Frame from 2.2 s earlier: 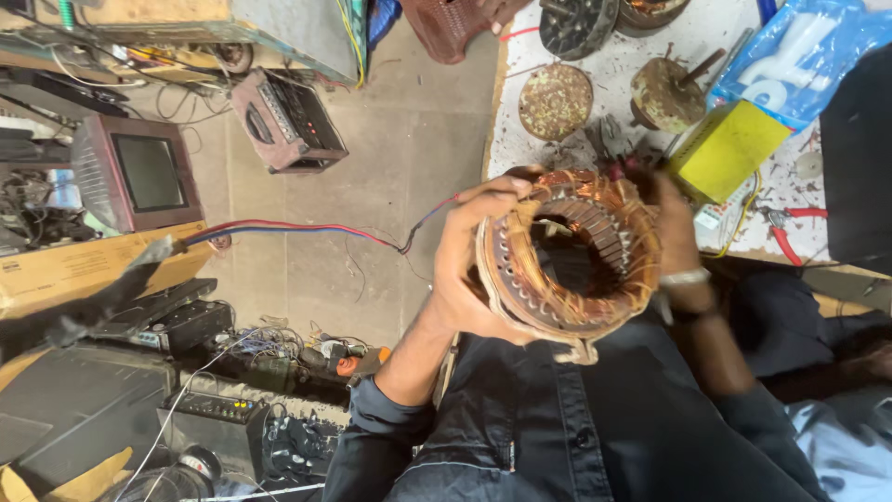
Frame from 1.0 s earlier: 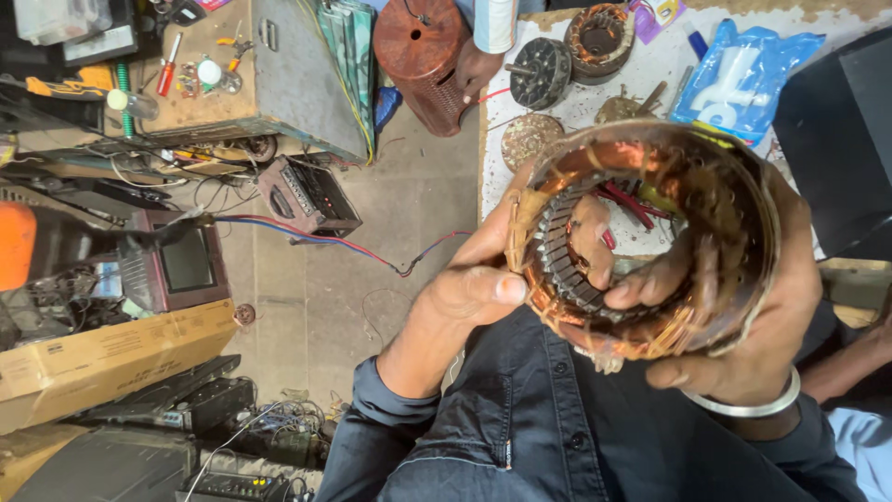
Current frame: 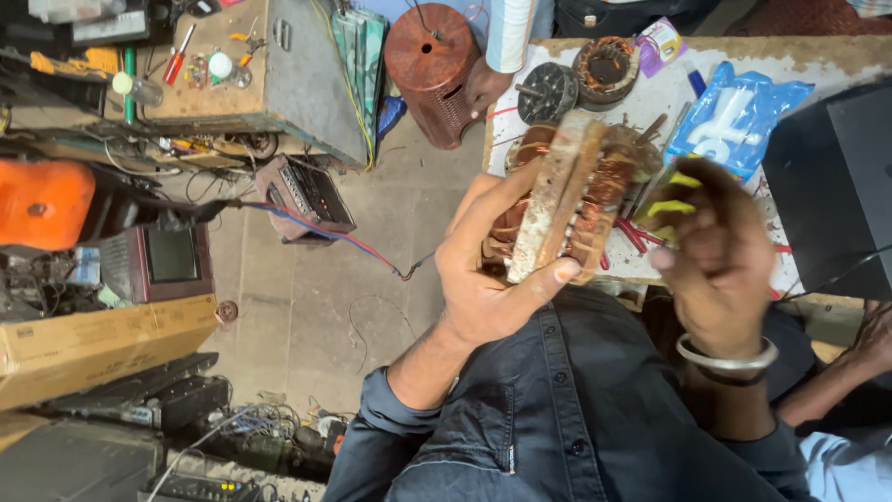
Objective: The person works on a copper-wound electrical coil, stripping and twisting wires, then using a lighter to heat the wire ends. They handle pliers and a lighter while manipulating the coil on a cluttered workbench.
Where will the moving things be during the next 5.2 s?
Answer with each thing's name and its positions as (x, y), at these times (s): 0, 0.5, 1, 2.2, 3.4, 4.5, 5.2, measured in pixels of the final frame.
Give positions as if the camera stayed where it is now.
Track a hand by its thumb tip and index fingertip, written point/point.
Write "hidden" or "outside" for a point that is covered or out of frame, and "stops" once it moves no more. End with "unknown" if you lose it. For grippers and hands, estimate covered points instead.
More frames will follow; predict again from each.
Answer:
copper-wound stator coil: (560, 198) (569, 206) (583, 209) (570, 199) (574, 238) (509, 240) (519, 236)
small red-handled wire cutters: (780, 251) (780, 251) (780, 251) (780, 251) (780, 251) (762, 240) hidden
left hand: (570, 266)/(529, 171) (576, 286)/(473, 192) (572, 276)/(462, 158) (545, 186)/(526, 132) (483, 260)/(538, 179) (478, 228)/(498, 216) (489, 220)/(503, 216)
right hand: (656, 258)/(693, 186) (592, 263)/(627, 235) (698, 271)/(689, 252) (620, 216)/(642, 181) (640, 255)/(692, 216) (723, 247)/(751, 246) (782, 247)/(799, 258)

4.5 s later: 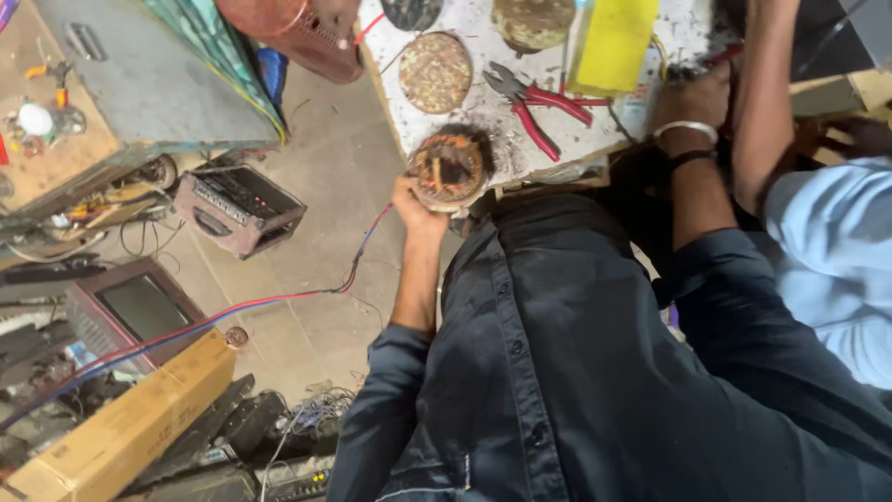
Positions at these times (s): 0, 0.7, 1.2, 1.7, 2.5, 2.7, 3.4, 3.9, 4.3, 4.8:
copper-wound stator coil: (447, 170) (457, 158) (457, 151) (459, 149) (456, 152) (456, 152) (457, 147) (458, 150) (458, 147) (464, 141)
small red-handled wire cutters: (711, 63) hidden hidden (586, 209) (518, 146) (517, 146) (525, 155) (530, 160) (512, 138) (523, 134)
left hand: (410, 173)/(426, 149) (419, 156)/(432, 144) (412, 160)/(407, 153) (480, 183)/(472, 166) (480, 218)/(470, 204) (477, 214)/(467, 200) (491, 165)/(485, 149) (488, 165)/(480, 150) (484, 150)/(467, 138) (474, 146)/(474, 146)
right hand: (672, 78)/(703, 63) (736, 52)/(758, 55) (678, 73)/(688, 80) (567, 224)/(591, 200) (531, 155)/(514, 130) (529, 153)/(510, 127) (504, 140)/(513, 131) (533, 173)/(523, 149) (520, 146)/(506, 120) (531, 146)/(520, 123)

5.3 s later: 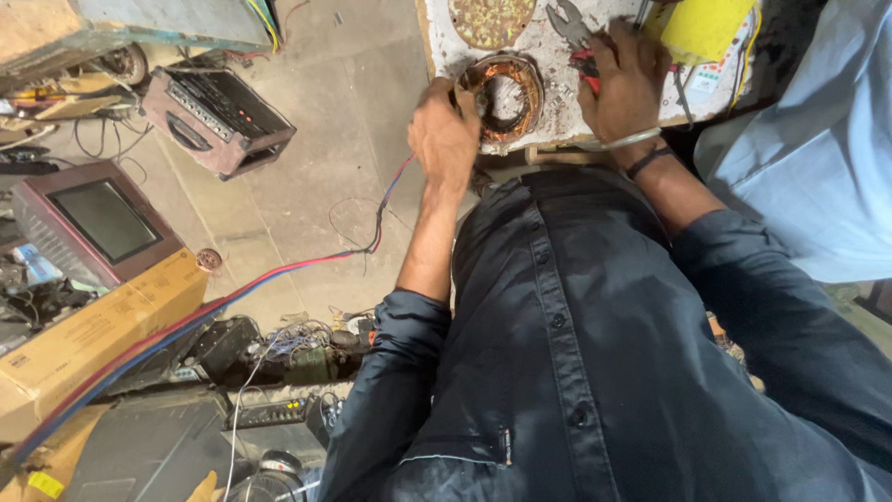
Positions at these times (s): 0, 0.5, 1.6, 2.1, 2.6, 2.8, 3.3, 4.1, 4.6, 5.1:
left hand: (465, 87)/(460, 83) (526, 101)/(516, 95) (541, 102)/(521, 76) (533, 98)/(526, 82) (536, 147)/(538, 120) (530, 149)/(535, 126) (532, 135)/(535, 125) (492, 117)/(473, 135) (515, 142)/(503, 141) (528, 127)/(526, 124)
right hand: (587, 84)/(595, 50) (531, 85)/(533, 83) (515, 75)/(516, 69) (515, 118)/(514, 106) (538, 147)/(540, 137) (540, 153)/(538, 143) (548, 130)/(548, 119) (535, 116)/(554, 116) (525, 125)/(527, 121) (537, 118)/(540, 107)

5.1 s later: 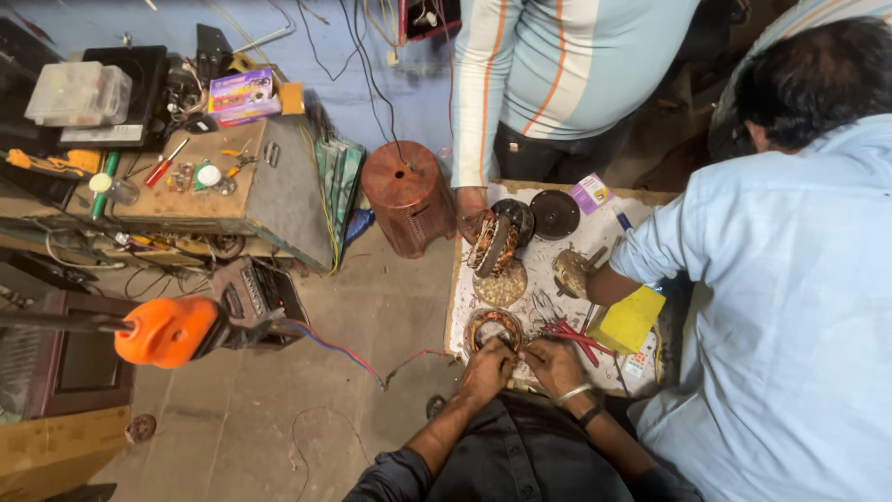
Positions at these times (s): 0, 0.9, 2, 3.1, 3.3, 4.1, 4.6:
left hand: (514, 362)/(513, 360) (511, 362)/(516, 360) (473, 344)/(471, 345) (483, 375)/(486, 384) (510, 368)/(516, 373) (522, 345)/(528, 356) (520, 361)/(519, 368)
right hand: (521, 357)/(524, 351) (518, 356)/(521, 356) (531, 382)/(529, 369) (534, 370)/(536, 365) (528, 381)/(532, 380) (528, 352)/(530, 369) (525, 393)/(542, 400)

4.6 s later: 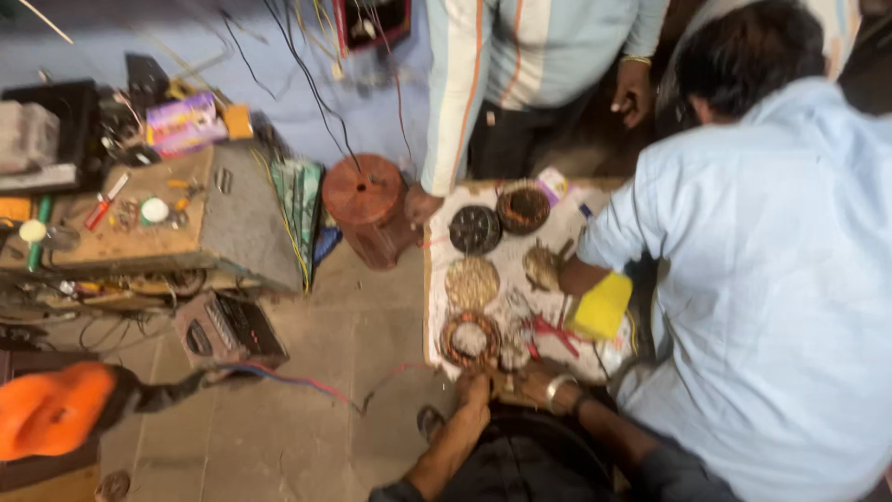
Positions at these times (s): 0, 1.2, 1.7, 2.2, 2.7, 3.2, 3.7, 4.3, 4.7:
copper-wound stator coil: (470, 339) (470, 339) (470, 339) (470, 339) (470, 339) (470, 339) (463, 322) stops
brown insulation sleeve piece: hidden (513, 371) (518, 339) (558, 343) stops
left hand: (498, 346)/(497, 353) (492, 348)/(490, 356) (493, 357)/(494, 357) (488, 366)/(489, 361) (480, 376)/(482, 371) (482, 375)/(485, 375) (500, 337)/(493, 331) (495, 330)/(490, 331) (492, 332)/(491, 329)
right hand: (505, 376)/(523, 380) (517, 375)/(519, 379) (519, 353)/(529, 335) (496, 357)/(496, 349) (499, 363)/(505, 360) (531, 376)/(534, 378) (549, 342)/(549, 350) (527, 345)/(526, 343) (563, 348)/(563, 346)

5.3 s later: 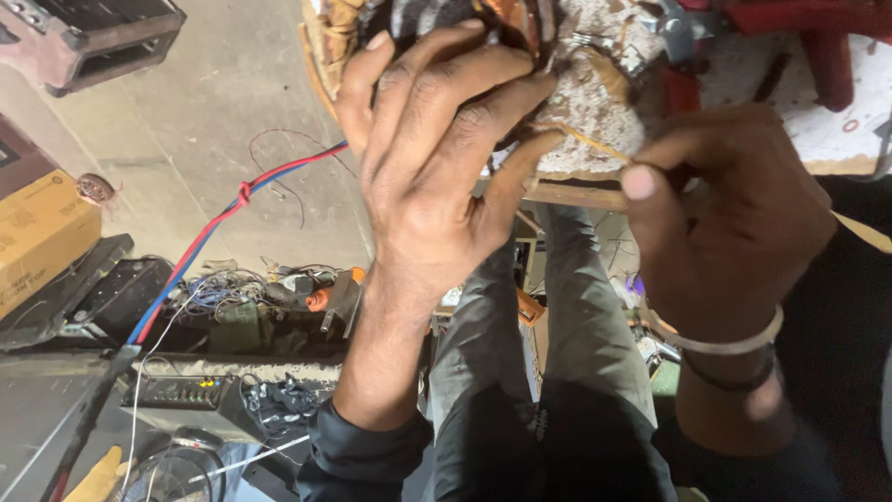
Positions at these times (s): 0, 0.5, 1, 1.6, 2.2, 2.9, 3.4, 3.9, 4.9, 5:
copper-wound stator coil: (429, 28) (435, 65) stops
left hand: (547, 131)/(534, 88) (506, 166)/(479, 129) (539, 155)/(555, 151) (523, 155)/(538, 151) (467, 192)/(476, 183) (483, 190)/(500, 180) (470, 182)/(491, 174) (480, 180)/(508, 184) (537, 208)/(540, 202) (532, 207)/(541, 208)
right hand: (634, 162)/(649, 173) (577, 242)/(607, 242) (543, 220)/(583, 185) (638, 288)/(656, 272) (560, 200)/(570, 157) (500, 221)/(509, 231) (524, 222)/(519, 213) (566, 229)/(545, 218) (557, 200)/(584, 195) (559, 198)/(591, 196)

